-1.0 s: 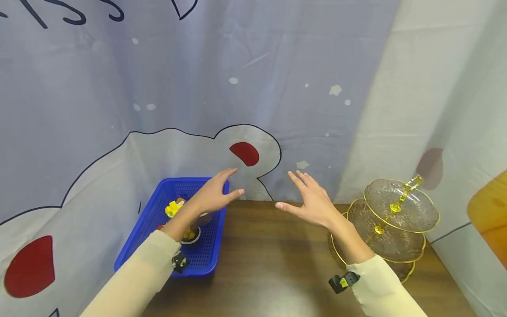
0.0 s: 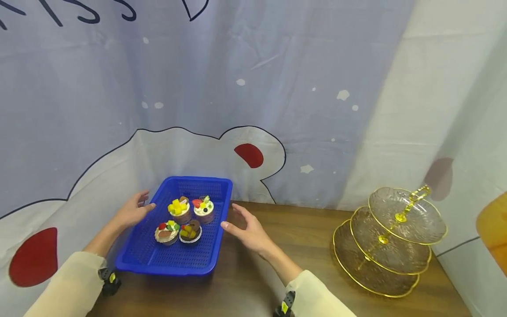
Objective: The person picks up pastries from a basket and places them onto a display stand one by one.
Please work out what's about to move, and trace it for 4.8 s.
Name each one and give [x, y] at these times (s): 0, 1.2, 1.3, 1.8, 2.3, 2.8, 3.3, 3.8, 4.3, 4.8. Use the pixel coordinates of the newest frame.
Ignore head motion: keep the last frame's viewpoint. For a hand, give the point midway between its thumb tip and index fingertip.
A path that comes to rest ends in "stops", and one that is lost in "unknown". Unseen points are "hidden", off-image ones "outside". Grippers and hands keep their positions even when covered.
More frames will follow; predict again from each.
blue plastic basket: [177, 225] [178, 225] [177, 226] [196, 233] [233, 240] [263, 248] [273, 248] stops
chocolate fruit cupcake: [190, 232] [190, 232] [191, 232] [207, 239] [240, 245] [267, 253] [276, 253] stops
cream tart with strawberry and wafer: [166, 232] [166, 232] [167, 234] [182, 241] [215, 246] [241, 251] [250, 251] stops
white cream cupcake with berries: [204, 209] [203, 208] [203, 208] [217, 212] [248, 217] [275, 224] [284, 226] stops
yellow mango cupcake: [179, 209] [179, 208] [179, 208] [192, 214] [223, 217] [250, 223] [258, 225] stops
left hand: [151, 198] [147, 218] [147, 220] [160, 229] [193, 231] [221, 235] [231, 235] [230, 231] [231, 227] [237, 213]
right hand: [226, 213] [217, 230] [217, 230] [239, 234] [276, 245] [304, 255] [313, 257] [315, 257] [312, 256] [276, 240]

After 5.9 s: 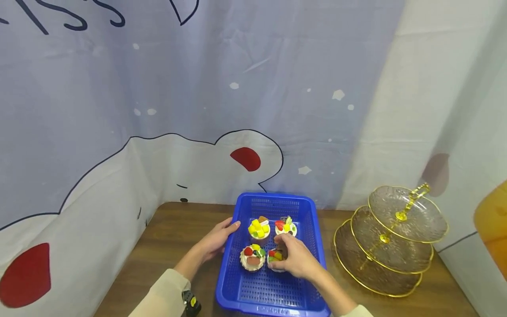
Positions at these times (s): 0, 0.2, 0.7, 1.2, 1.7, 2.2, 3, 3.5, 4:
chocolate fruit cupcake: [276, 258] [276, 258] [277, 260] [276, 258] [288, 237] [341, 219] [394, 206] stops
right hand: [268, 252] [269, 256] [271, 260] [271, 258] [281, 237] [334, 216] [392, 204] stops

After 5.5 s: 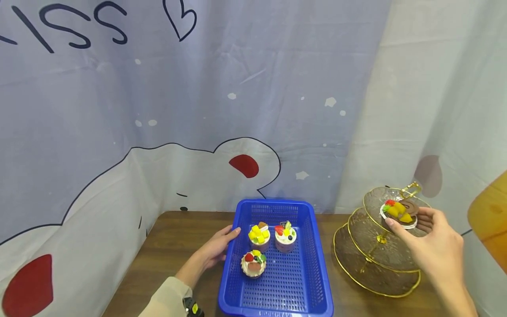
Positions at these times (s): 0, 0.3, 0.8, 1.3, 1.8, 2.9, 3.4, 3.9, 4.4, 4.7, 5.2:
right hand: [398, 215] [397, 213] [398, 212] [402, 202] [317, 212] [253, 248] [252, 254] [250, 259] [252, 261] stops

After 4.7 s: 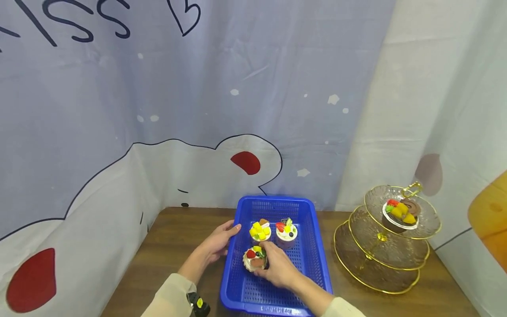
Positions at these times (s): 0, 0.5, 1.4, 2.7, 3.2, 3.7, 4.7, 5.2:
cream tart with strawberry and wafer: [254, 259] [254, 261] [258, 254] [332, 224] [376, 224] [432, 203] [438, 195] [426, 199]
right hand: [253, 257] [252, 259] [258, 250] [330, 222] [373, 224] [433, 202] [438, 195] [424, 197]

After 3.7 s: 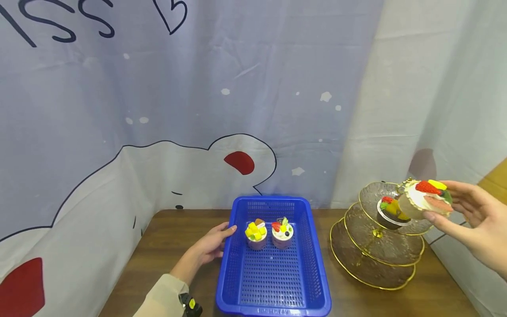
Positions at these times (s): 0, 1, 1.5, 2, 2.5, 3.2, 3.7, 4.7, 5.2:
cream tart with strawberry and wafer: [426, 199] [432, 191] [420, 195] [415, 195] stops
right hand: [427, 199] [432, 191] [418, 193] [414, 196] [413, 197] [422, 182] [348, 193] [280, 213] [277, 219]

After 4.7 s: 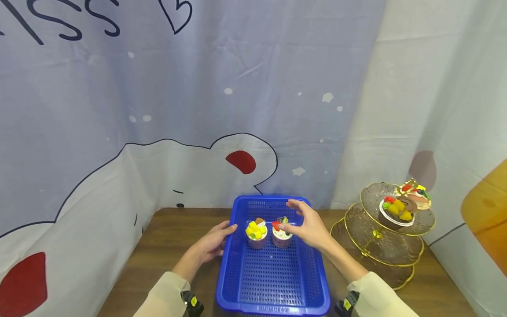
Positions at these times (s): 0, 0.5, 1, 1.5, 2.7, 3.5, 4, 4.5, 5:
white cream cupcake with berries: [282, 232] [282, 232] [283, 230] [281, 230] [284, 231] [305, 228] [322, 235] [343, 238] [361, 245]
right hand: [280, 212] [277, 218] [278, 220] [276, 228] [279, 231] [301, 227] [317, 233] [336, 237] [357, 242]

